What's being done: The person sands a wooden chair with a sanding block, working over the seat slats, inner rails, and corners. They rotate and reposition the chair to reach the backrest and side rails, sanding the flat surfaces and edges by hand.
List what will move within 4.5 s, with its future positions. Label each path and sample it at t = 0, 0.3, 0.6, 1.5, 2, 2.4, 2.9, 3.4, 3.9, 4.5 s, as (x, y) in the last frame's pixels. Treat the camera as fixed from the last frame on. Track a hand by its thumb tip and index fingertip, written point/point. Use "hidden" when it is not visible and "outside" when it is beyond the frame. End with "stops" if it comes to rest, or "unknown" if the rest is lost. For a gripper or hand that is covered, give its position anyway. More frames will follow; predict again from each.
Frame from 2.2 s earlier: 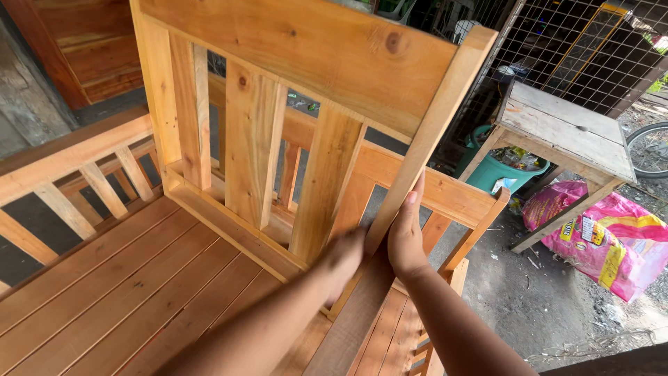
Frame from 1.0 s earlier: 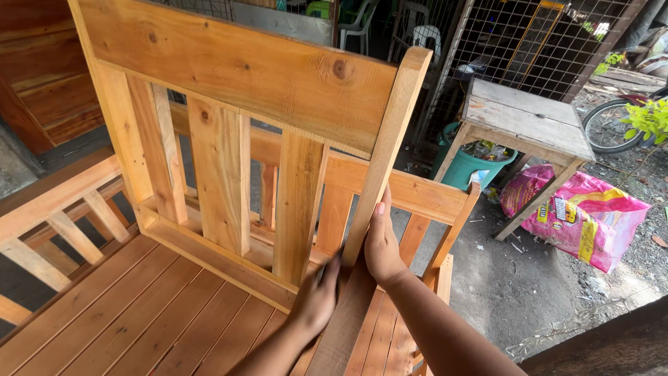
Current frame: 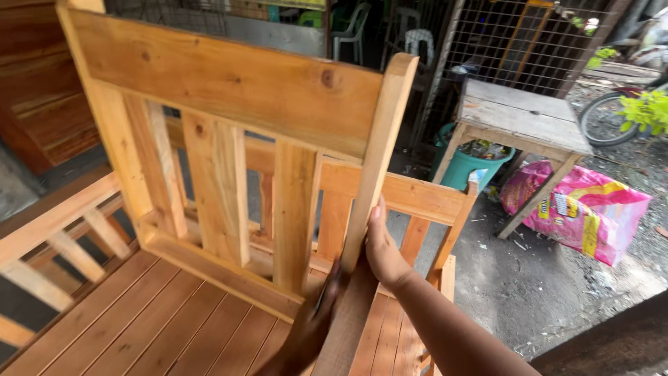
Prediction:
dark gray sanding pad: (330, 286) (344, 220) (349, 234) (336, 289) (351, 227) (340, 279) (338, 291) (343, 252) (322, 282) (267, 177)
left hand: (336, 272)/(341, 245) (344, 240)/(349, 211) (352, 248)/(357, 216) (348, 275)/(355, 246) (358, 242)/(362, 211) (351, 279)/(357, 245) (347, 288)/(354, 259) (352, 262)/(360, 233) (308, 294)/(316, 268) (267, 183)/(278, 201)
right hand: (377, 209)/(373, 185) (377, 210)/(369, 189) (378, 211)/(360, 203) (383, 207)/(359, 200) (381, 205)/(349, 205) (382, 205)/(357, 202) (382, 205)/(357, 202) (379, 204)/(354, 201) (369, 209)/(368, 192) (351, 213)/(368, 190)

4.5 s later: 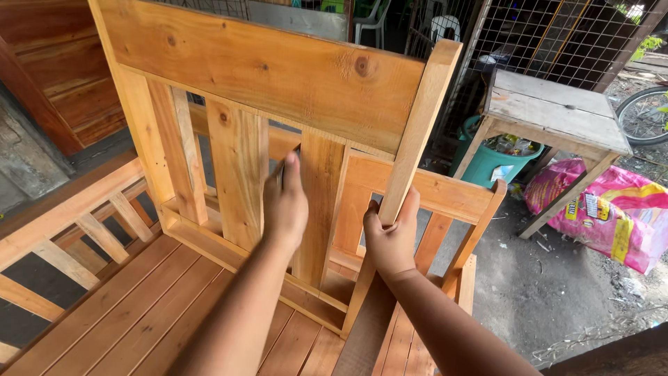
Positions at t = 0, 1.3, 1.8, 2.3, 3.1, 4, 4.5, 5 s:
dark gray sanding pad: (288, 167) (296, 164) (335, 173) (329, 188) (327, 161) (329, 209) (330, 205) (329, 224)
left hand: (288, 173)/(297, 192) (316, 207)/(308, 180) (339, 227)/(346, 202) (321, 233)/(337, 207) (330, 215)/(335, 184) (327, 250)/(332, 222) (324, 250)/(330, 218) (329, 253)/(332, 224)

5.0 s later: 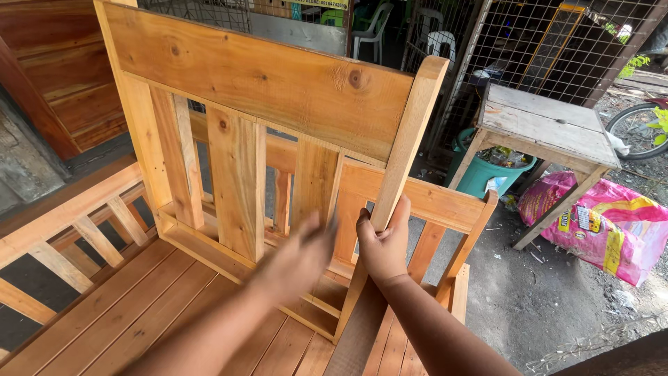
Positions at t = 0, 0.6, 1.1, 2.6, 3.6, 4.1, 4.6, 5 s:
dark gray sanding pad: (324, 230) (329, 186) (329, 190) (323, 167) (300, 182) (296, 164) (299, 158) (295, 189)
left hand: (323, 258)/(327, 230) (319, 233)/(324, 209) (321, 234)/(333, 209) (345, 225)/(337, 192) (322, 219)/(311, 191) (295, 175)/(305, 171) (300, 170)/(310, 180) (298, 191)/(304, 191)

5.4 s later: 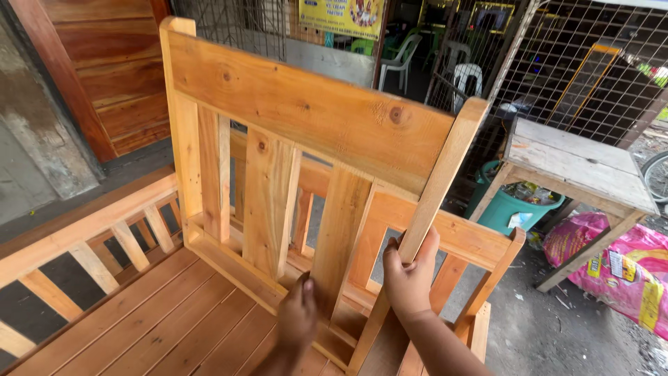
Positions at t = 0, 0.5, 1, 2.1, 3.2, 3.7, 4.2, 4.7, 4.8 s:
dark gray sanding pad: (305, 282) (242, 226) (241, 228) (247, 250) (275, 220) (278, 207) (281, 197) (291, 168) (290, 163)
left hand: (306, 277)/(308, 268) (232, 214)/(234, 210) (238, 209)/(244, 198) (249, 234)/(236, 218) (296, 240)/(295, 215) (290, 241)/(294, 213) (290, 238)/(297, 210) (284, 225)/(300, 195) (283, 210)/(301, 181)
right hand: (392, 245)/(417, 224) (329, 226)/(366, 200) (320, 229)/(330, 223) stops

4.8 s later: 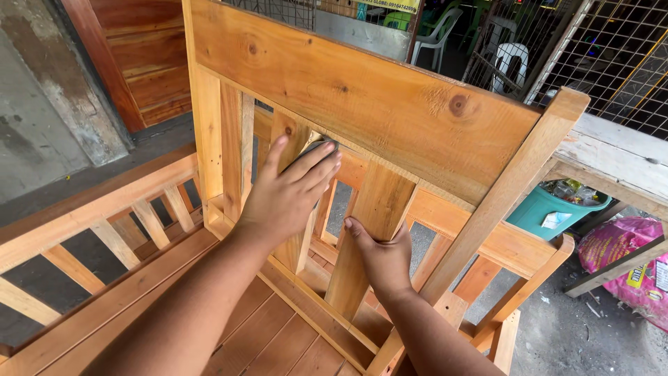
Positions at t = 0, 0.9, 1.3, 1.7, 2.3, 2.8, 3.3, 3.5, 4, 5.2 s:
dark gray sanding pad: (317, 148) (319, 150) (312, 203) (307, 232) (296, 221) (263, 214) (269, 203) (275, 128) (266, 148) (284, 271)
left hand: (307, 199)/(328, 169) (304, 204)/(323, 177) (297, 240)/(318, 211) (301, 261)/(322, 234) (312, 243)/(314, 217) (284, 223)/(274, 201) (271, 199)/(267, 185) (276, 141)/(278, 132) (286, 184)/(279, 165) (289, 276)/(275, 266)

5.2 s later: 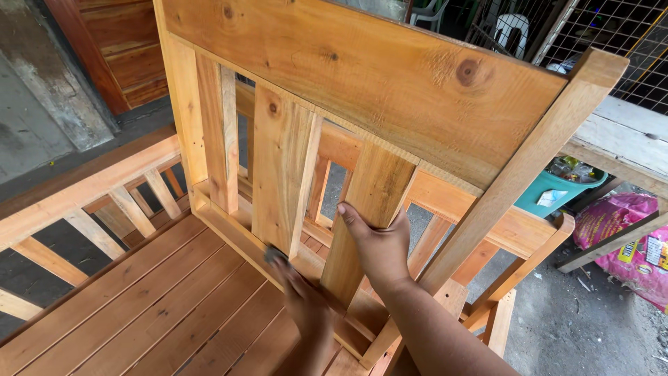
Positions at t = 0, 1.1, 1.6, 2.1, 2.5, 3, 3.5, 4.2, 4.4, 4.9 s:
dark gray sanding pad: (277, 257) (261, 247) (282, 260) (302, 263) (299, 267) (303, 259) (300, 280) (341, 306) (284, 279) (284, 269)
left hand: (282, 261)/(267, 252) (279, 257)/(262, 243) (310, 281)/(291, 259) (316, 283)/(321, 266) (313, 279)/(320, 264) (311, 284)/(317, 264) (312, 302)/(316, 279) (333, 297)/(345, 291) (273, 275)/(282, 270) (279, 270)/(286, 268)

